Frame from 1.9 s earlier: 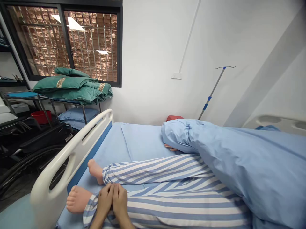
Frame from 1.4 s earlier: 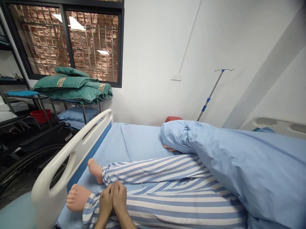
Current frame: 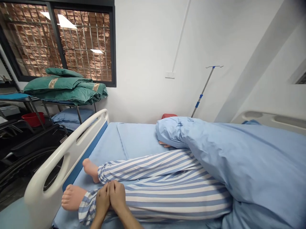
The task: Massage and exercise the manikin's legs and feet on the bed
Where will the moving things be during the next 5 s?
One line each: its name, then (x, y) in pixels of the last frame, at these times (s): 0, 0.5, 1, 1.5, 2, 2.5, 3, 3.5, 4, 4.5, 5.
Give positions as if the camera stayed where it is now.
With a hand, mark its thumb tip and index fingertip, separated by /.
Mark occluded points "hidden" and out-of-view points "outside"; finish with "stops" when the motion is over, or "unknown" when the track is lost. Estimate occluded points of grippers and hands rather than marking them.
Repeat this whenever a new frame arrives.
left hand: (111, 185)/(113, 185) (112, 185)/(113, 188) (118, 178)/(120, 184) (120, 183)/(121, 189) (123, 182)/(124, 186) (128, 180)/(128, 185) (128, 183)/(129, 188) (129, 184)/(130, 189) (136, 177)/(136, 184) (136, 182)/(137, 186) (137, 184)/(138, 190)
right hand: (113, 180)/(110, 189) (115, 182)/(112, 190) (121, 176)/(117, 185) (121, 176)/(119, 185) (125, 181)/(122, 189) (130, 177)/(127, 184) (131, 175)/(129, 185) (133, 180)/(131, 188) (137, 177)/(135, 185) (138, 177)/(136, 185) (141, 179)/(139, 187)

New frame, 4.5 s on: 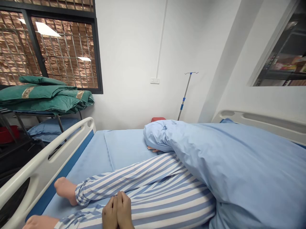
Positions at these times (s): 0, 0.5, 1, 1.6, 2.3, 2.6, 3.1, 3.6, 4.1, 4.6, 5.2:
left hand: (117, 200)/(119, 203) (120, 202)/(121, 208) (124, 193)/(125, 200) (126, 197)/(127, 206) (130, 194)/(130, 205) (134, 191)/(134, 202) (134, 195)/(135, 206) (136, 197)/(136, 207) (144, 190)/(144, 201) (142, 196)/(144, 203) (145, 195)/(145, 205)
right hand: (120, 193)/(117, 203) (123, 194)/(121, 205) (126, 192)/(123, 202) (128, 190)/(127, 202) (135, 192)/(131, 202) (137, 191)/(134, 201) (138, 189)/(136, 200) (143, 194)/(140, 203) (148, 189)/(145, 199) (148, 188)/(147, 199) (154, 192)/(152, 201)

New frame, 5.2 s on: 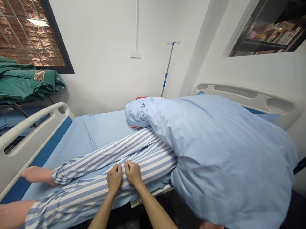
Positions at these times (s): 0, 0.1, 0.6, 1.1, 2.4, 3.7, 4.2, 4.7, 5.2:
left hand: (119, 166)/(120, 172) (119, 166)/(120, 173) (124, 157)/(124, 166) (127, 163)/(126, 171) (136, 159)/(139, 164) (145, 152)/(147, 159) (144, 157)/(146, 161) (146, 156)/(147, 162) (149, 151)/(151, 158)
right hand: (127, 161)/(126, 168) (127, 161)/(127, 168) (129, 160)/(128, 167) (129, 157)/(128, 165) (141, 155)/(138, 162) (148, 151)/(147, 158) (146, 151)/(147, 158) (150, 151)/(149, 158) (153, 150)/(151, 157)

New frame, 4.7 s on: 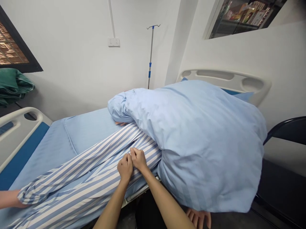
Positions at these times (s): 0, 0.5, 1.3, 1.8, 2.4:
left hand: (129, 154)/(131, 160) (131, 149)/(133, 156) (134, 151)/(137, 158) (136, 144)/(137, 152) (137, 147)/(140, 151)
right hand: (132, 149)/(131, 156) (134, 147)/(133, 155) (136, 146)/(137, 154) (139, 144)/(138, 152) (139, 143)/(140, 151)

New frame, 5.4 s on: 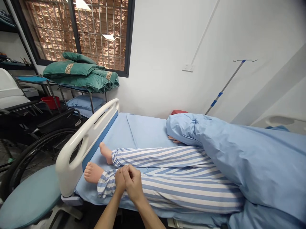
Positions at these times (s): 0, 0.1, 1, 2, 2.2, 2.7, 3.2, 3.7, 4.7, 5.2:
right hand: (125, 169)/(124, 178) (124, 167)/(125, 176) (131, 163)/(128, 170) (133, 164)/(129, 169) (137, 163)/(131, 168) (137, 162)/(134, 169) (137, 166)/(134, 172) (144, 164)/(138, 169) (144, 166)/(141, 173) (149, 165)/(144, 170)

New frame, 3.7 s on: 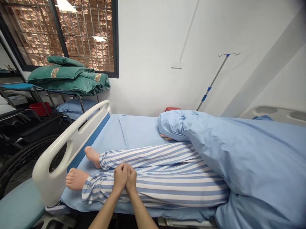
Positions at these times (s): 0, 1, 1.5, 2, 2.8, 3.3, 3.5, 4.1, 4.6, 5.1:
left hand: (126, 164)/(125, 172) (126, 170)/(127, 174) (137, 163)/(134, 172) (133, 170)/(133, 176) (139, 166)/(139, 174) (139, 170)/(139, 177) (139, 170)/(140, 176) (140, 170)/(141, 176) (148, 166)/(148, 174) (147, 171)/(148, 179)
right hand: (129, 165)/(123, 171) (129, 168)/(127, 175) (135, 166)/(130, 171) (137, 164)/(135, 173) (142, 165)/(137, 172) (144, 165)/(141, 173) (144, 165)/(141, 173) (145, 169)/(141, 175) (151, 167)/(147, 174) (150, 167)/(149, 175)

